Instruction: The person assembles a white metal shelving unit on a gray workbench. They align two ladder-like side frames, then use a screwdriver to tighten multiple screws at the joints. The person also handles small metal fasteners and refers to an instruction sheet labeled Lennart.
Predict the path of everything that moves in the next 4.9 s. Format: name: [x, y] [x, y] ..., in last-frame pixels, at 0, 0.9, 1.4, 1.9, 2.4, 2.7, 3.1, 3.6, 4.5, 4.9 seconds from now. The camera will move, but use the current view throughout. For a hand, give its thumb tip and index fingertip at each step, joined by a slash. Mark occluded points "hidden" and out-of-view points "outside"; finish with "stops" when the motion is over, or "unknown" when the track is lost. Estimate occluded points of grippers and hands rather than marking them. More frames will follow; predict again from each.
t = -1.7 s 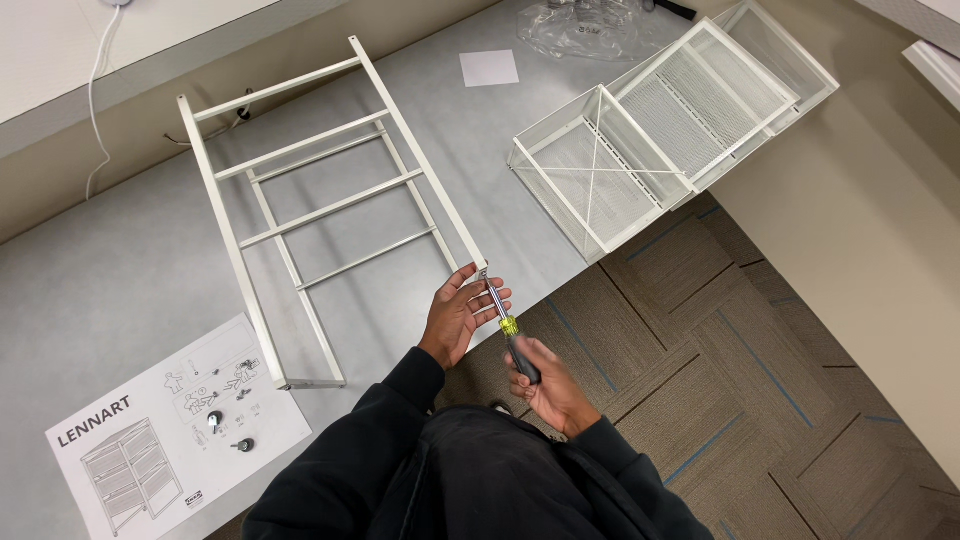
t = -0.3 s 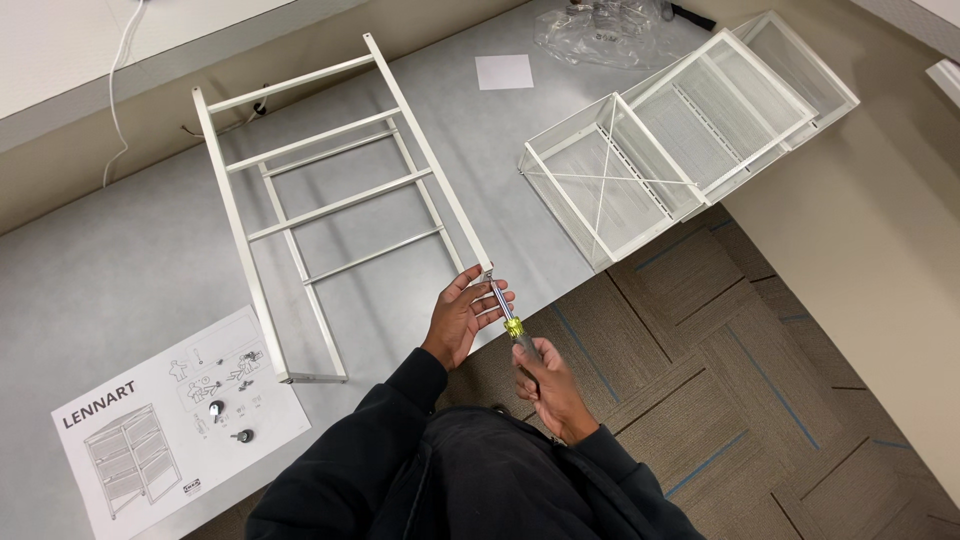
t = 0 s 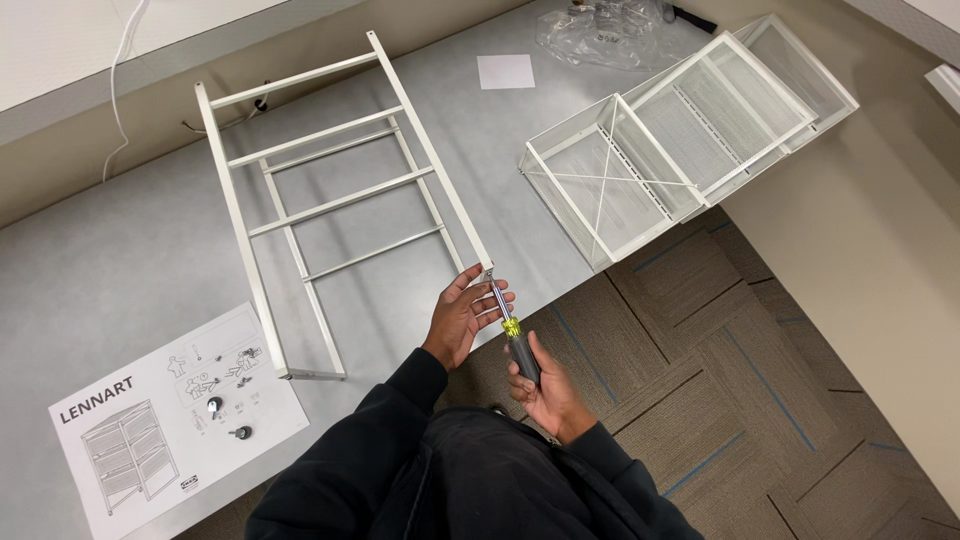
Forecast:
white metal shelving frame: [338, 204] [342, 207] [350, 206] [350, 206] [350, 206] [350, 206] [351, 202] [351, 207] [394, 206] [375, 213]
screwdriver with black and yellow-green handle: [511, 327] [517, 328] [518, 330] [519, 328] [516, 333] [460, 360] [377, 342] [338, 313] [420, 298] [375, 317]
left hand: [485, 288]/[485, 269] [481, 298]/[484, 272] [474, 313]/[482, 293] [429, 349]/[436, 344] [349, 381]/[358, 380] [327, 376]/[338, 379] [337, 369]/[351, 364] [350, 368]/[360, 370] [370, 357]/[383, 357] [360, 363]/[360, 363]
right hand: [530, 335]/[511, 352] [512, 347]/[526, 343] [520, 342]/[519, 338] [518, 341]/[518, 340] [517, 340]/[505, 351] [449, 380]/[451, 384] [356, 367]/[360, 358] [322, 338]/[331, 342] [399, 339]/[411, 319] [353, 357]/[363, 340]

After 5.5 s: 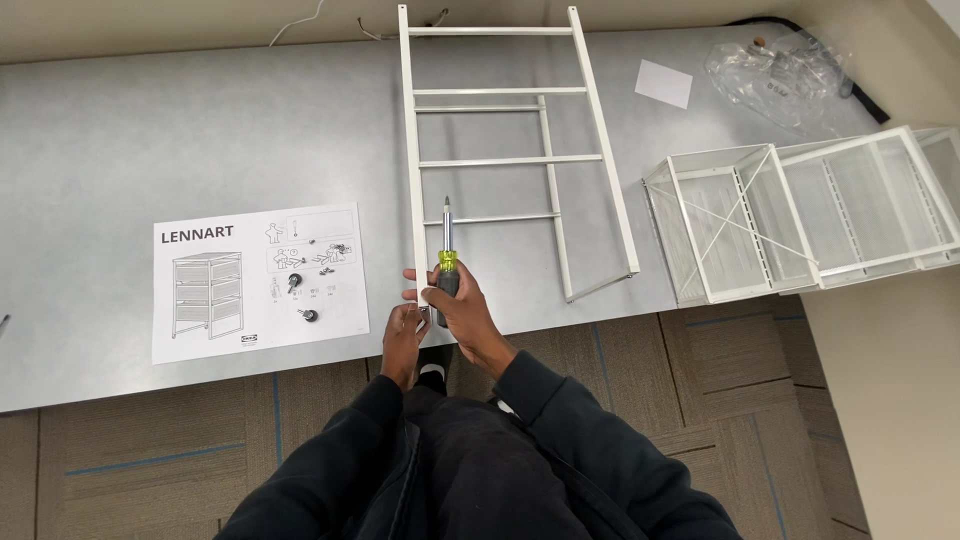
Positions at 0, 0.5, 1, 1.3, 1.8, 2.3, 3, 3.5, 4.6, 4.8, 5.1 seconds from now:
white metal shelving frame: [501, 168] [508, 171] [497, 163] [493, 161] [488, 178] [496, 174] [540, 163] [530, 147] stops
screwdriver with black and yellow-green handle: [447, 261] [608, 305] [655, 343] [638, 323] [647, 259] [640, 215] [679, 185] [674, 165] [404, 307] [407, 299] [428, 291]
left hand: [412, 306]/[423, 309] [532, 318]/[532, 317] [615, 239]/[610, 219] [593, 233]/[592, 208] [550, 219]/[554, 204] [495, 243]/[504, 231] [470, 250]/[472, 243] [461, 236]/[466, 238] [344, 311]/[332, 305] [335, 315]/[322, 305] [331, 321]/[322, 309]
right hand: [419, 290]/[428, 280] [572, 310]/[585, 312] [628, 336]/[632, 343] [612, 317]/[616, 325] [623, 258]/[628, 265] [609, 225]/[622, 228] [641, 200]/[655, 200] [640, 180]/[651, 180] [394, 327]/[404, 324] [405, 309]/[409, 316] [423, 304]/[437, 298]

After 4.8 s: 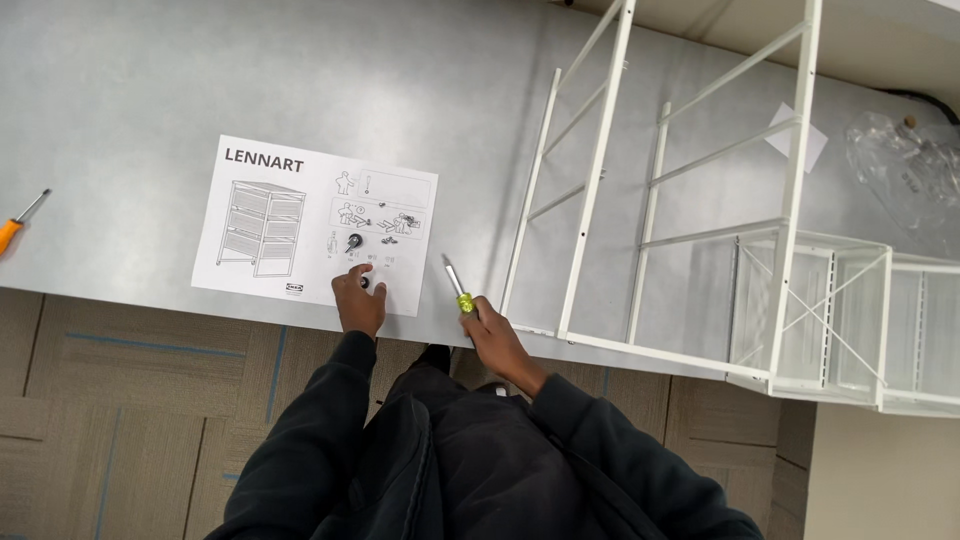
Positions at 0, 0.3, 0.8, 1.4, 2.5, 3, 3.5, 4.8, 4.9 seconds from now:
white metal shelving frame: [660, 202] [660, 202] [660, 202] [660, 202] [660, 202] [660, 202] [679, 185] [679, 176] [682, 178]
screwdriver with black and yellow-green handle: [466, 303] [479, 287] [476, 281] [485, 275] stops
small black caster wheel: [365, 282] [363, 282] [424, 303] [518, 336] [575, 384] [571, 376] [582, 355] [576, 326] [578, 327]
left hand: [381, 285]/[369, 270] [375, 290]/[369, 275] [378, 293]/[379, 288] [520, 342]/[516, 326] [549, 357]/[540, 348] [552, 346]/[541, 341] [563, 331]/[556, 321] [571, 324]/[555, 315] [572, 323]/[556, 317]
right hand: [462, 314]/[463, 319] [471, 300]/[484, 296] [476, 294]/[489, 280] [520, 325]/[502, 324] [549, 339]/[534, 338] [547, 330]/[530, 328] [591, 293]/[569, 306] [583, 287]/[565, 281] [587, 289]/[566, 270]

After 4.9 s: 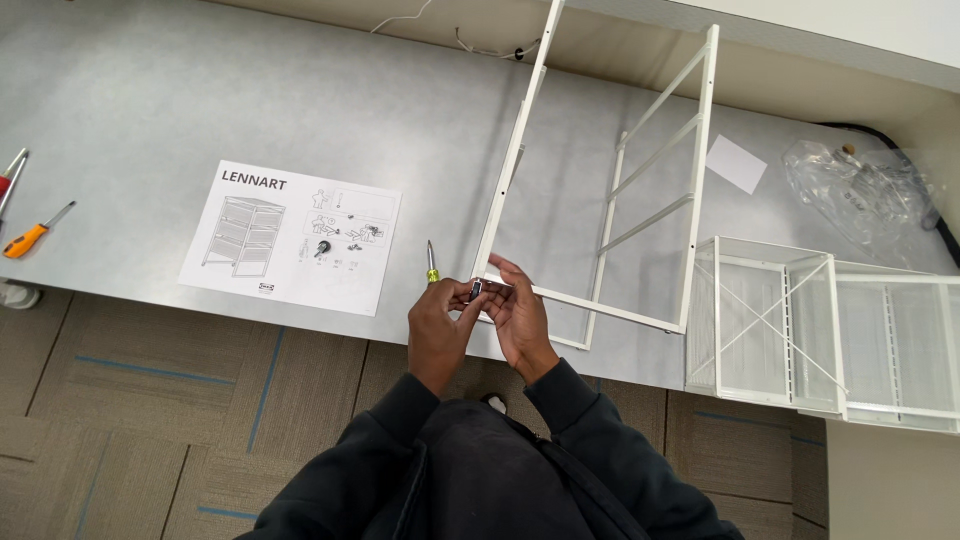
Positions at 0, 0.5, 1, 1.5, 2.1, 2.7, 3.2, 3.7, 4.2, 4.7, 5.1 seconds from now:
small black caster wheel: [475, 289] [473, 283] [475, 278] [491, 301] [506, 316] [488, 321] [472, 311] stops
small black caster wheel: [322, 247] [322, 247] [322, 247] [322, 247] [333, 257] [354, 225] [618, 342] [666, 369] [677, 362] [678, 355] [679, 349]
left hand: [484, 298]/[470, 293] [483, 290]/[469, 288] [482, 286]/[471, 284] [438, 287]/[430, 283] [337, 268]/[333, 249] [372, 227]/[361, 227] [610, 355]/[612, 357] [657, 377]/[652, 357] [668, 371]/[661, 322] [670, 364]/[661, 321] [669, 357]/[657, 324]
right hand: [503, 272]/[490, 259] [502, 267]/[479, 259] [502, 267]/[475, 260] [524, 284]/[493, 284] [541, 303]/[517, 305] [511, 304]/[485, 332] [615, 353]/[590, 351] [655, 361]/[632, 350] [662, 346]/[641, 343] [661, 341]/[641, 339] [663, 334]/[640, 334]

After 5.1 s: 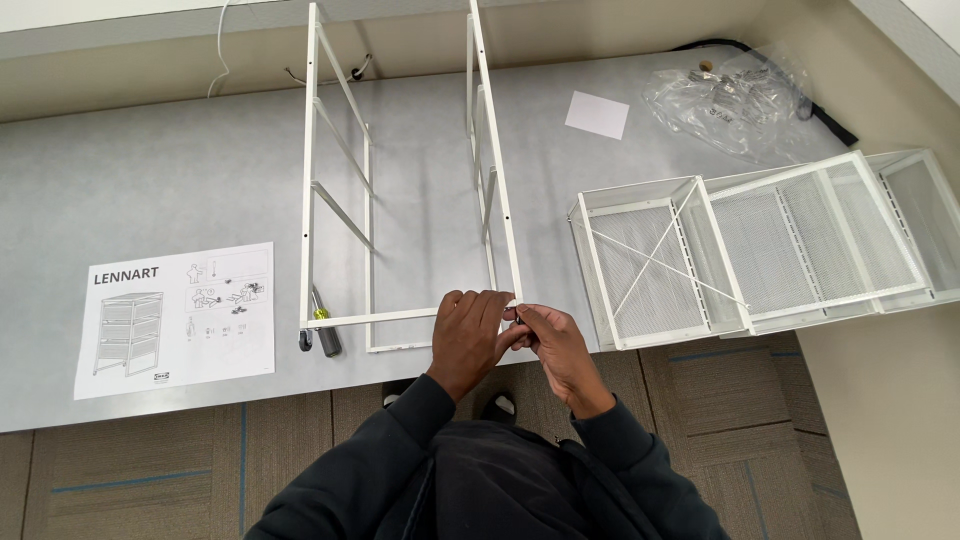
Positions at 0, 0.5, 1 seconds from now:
white metal shelving frame: [411, 183] [403, 187] [389, 190]
left hand: [529, 326]/[510, 298] [529, 322]/[511, 294] [436, 318]/[422, 297]

